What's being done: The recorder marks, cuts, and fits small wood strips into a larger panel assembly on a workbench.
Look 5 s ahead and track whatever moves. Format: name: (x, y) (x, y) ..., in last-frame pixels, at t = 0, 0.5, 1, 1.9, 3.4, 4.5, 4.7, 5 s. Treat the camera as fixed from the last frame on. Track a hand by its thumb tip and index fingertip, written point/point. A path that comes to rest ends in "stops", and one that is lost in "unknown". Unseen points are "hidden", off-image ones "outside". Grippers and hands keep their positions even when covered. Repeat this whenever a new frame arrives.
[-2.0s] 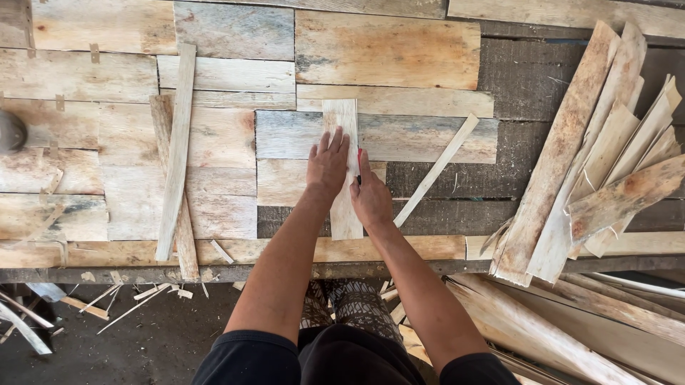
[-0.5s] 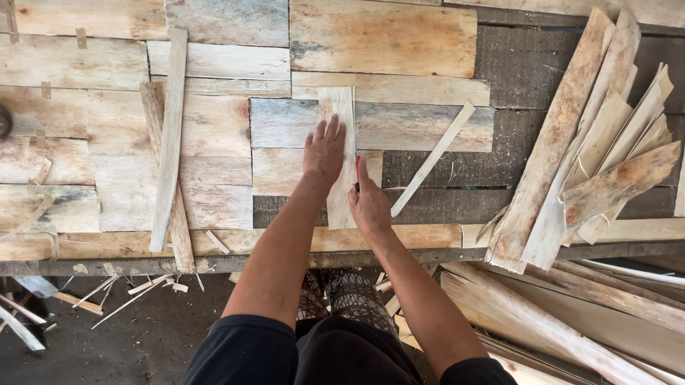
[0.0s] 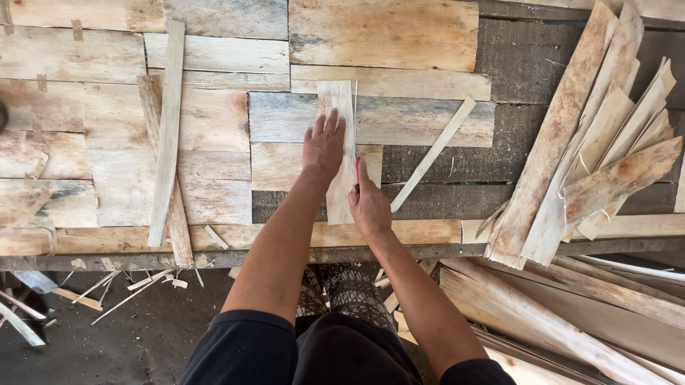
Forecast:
red utility knife: (358, 171) (358, 177) (358, 184) (361, 171) (359, 167) (362, 196) (362, 198) (362, 201)
left hand: (342, 148)/(341, 117) (340, 148)/(341, 117) (341, 149)/(341, 117) (343, 151)/(341, 118) (344, 181)/(348, 147) (348, 180)/(350, 145) (352, 193)/(351, 145) (354, 194)/(351, 144)
right hand: (353, 190)/(365, 158) (353, 196)/(366, 164) (354, 204)/(367, 173) (356, 185)/(372, 155) (353, 183)/(367, 152) (355, 210)/(368, 178) (356, 214)/(369, 183) (356, 217)/(369, 187)

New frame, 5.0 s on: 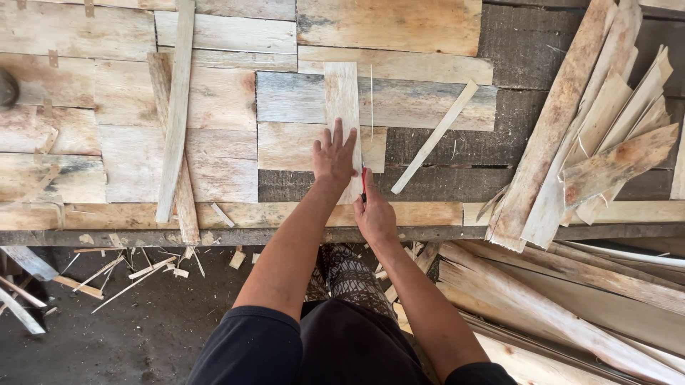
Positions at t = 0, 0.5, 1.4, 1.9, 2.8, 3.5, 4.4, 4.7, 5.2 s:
red utility knife: (364, 182) (365, 185) (364, 193) (365, 205) (402, 166) (413, 166) stops
wide pale rectangular wood strip: (344, 133) (344, 133) (344, 130) (344, 130) (347, 129) (347, 132) (310, 133) (331, 184) (331, 182)
left hand: (356, 177)/(354, 127) (356, 176)/(354, 127) (355, 174)/(354, 124) (354, 175)/(353, 124) (356, 165)/(336, 123) (327, 143)/(324, 139) (331, 168)/(326, 154) (332, 196)/(328, 167) (324, 198)/(322, 172)
right hand: (358, 197)/(371, 168) (359, 201)/(371, 172) (360, 210)/(373, 182) (360, 223)/(374, 193) (392, 178)/(412, 159) (342, 172)/(366, 141) (344, 180)/(355, 134) (366, 200)/(343, 169) (363, 200)/(343, 173)

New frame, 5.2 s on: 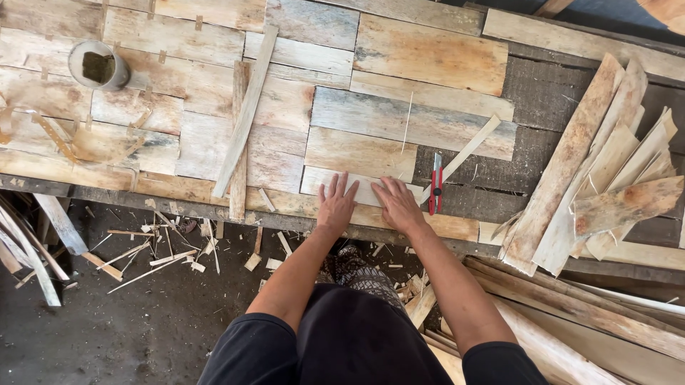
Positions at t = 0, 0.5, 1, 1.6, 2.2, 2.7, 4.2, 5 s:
right hand: (389, 210)/(375, 184) (393, 206)/(374, 184) (386, 202)/(372, 187) (383, 205)/(375, 185) (393, 202)/(406, 179) (405, 183)/(421, 168) (413, 173)/(418, 168) (414, 174)/(416, 169)

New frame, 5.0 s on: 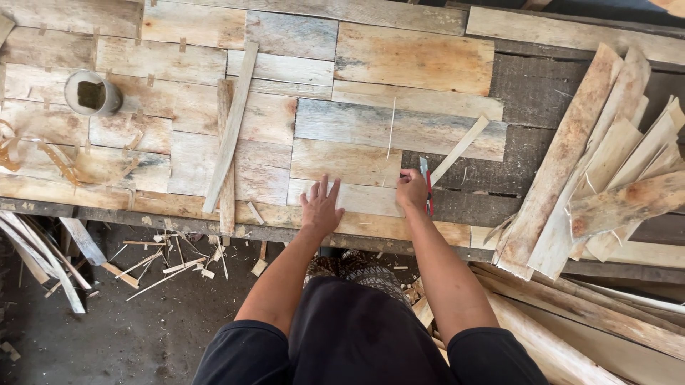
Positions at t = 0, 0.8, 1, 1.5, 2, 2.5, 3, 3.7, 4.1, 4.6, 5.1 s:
red utility knife: (427, 186) (423, 183) (422, 183) (385, 160) (379, 156) (372, 150) (373, 149) (387, 122) (391, 123) (387, 128) (390, 123)
left hand: (342, 210)/(336, 178) (344, 204)/(338, 176) (343, 189)/(339, 180) (345, 179)/(339, 147) (343, 181)/(335, 144) (342, 184)/(335, 147) (344, 183)/(335, 146) (343, 183)/(335, 145) (351, 155)/(340, 128) (352, 152)/(344, 105) (352, 153)/(345, 106)
right hand: (400, 177)/(403, 172) (417, 193)/(430, 176) (419, 190)/(429, 175) (382, 165)/(386, 148) (373, 162)/(378, 144) (368, 154)/(374, 135) (371, 155)/(375, 135) (384, 127)/(388, 110) (390, 125)/(394, 109) (387, 135)/(393, 107) (388, 125)/(394, 107)

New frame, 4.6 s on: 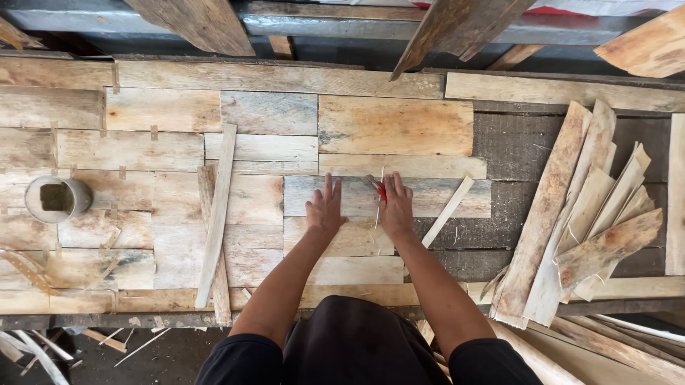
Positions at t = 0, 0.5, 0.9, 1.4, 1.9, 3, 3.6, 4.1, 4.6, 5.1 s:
red utility knife: (381, 191) (384, 187) (385, 186) (382, 187) (395, 182) (375, 140) (401, 175) (386, 209) (408, 221) (402, 228)
left hand: (349, 223)/(337, 177) (349, 224)/(337, 177) (350, 224)/(337, 177) (349, 224)/(337, 176) (350, 226)/(338, 172) (351, 225)/(339, 171) (347, 219)/(340, 171) (345, 222)/(341, 176) (342, 225)/(340, 198) (342, 233)/(339, 202)
right hand: (382, 202)/(387, 175) (383, 195)/(388, 176) (385, 196)/(391, 175) (385, 195)/(385, 175) (396, 192)/(402, 170) (383, 150)/(380, 130) (395, 184)/(404, 168) (378, 214)/(387, 201) (399, 225)/(410, 222) (391, 235)/(407, 232)

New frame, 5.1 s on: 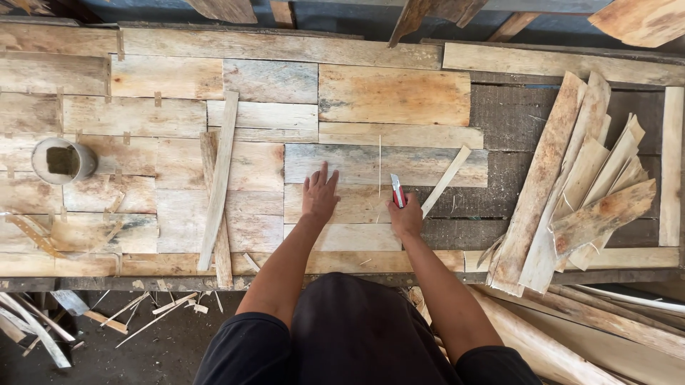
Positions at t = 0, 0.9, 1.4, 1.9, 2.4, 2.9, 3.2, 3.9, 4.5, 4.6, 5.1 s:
red utility knife: (398, 195) (408, 192) (402, 182) (398, 195) (378, 207) (375, 205) (354, 197) (329, 183) stops
left hand: (339, 199)/(336, 169) (325, 200)/(315, 172) (312, 199)/(312, 169) (314, 197)/(313, 170) (312, 197)/(311, 174) (311, 198)/(314, 183) stops
right hand: (387, 202)/(402, 200) (404, 197)/(408, 196) (391, 189)/(402, 183) (384, 202)/(400, 197) (359, 227)/(384, 211) (364, 217)/(378, 210) (359, 202)/(359, 194) (331, 187)/(329, 178) stops

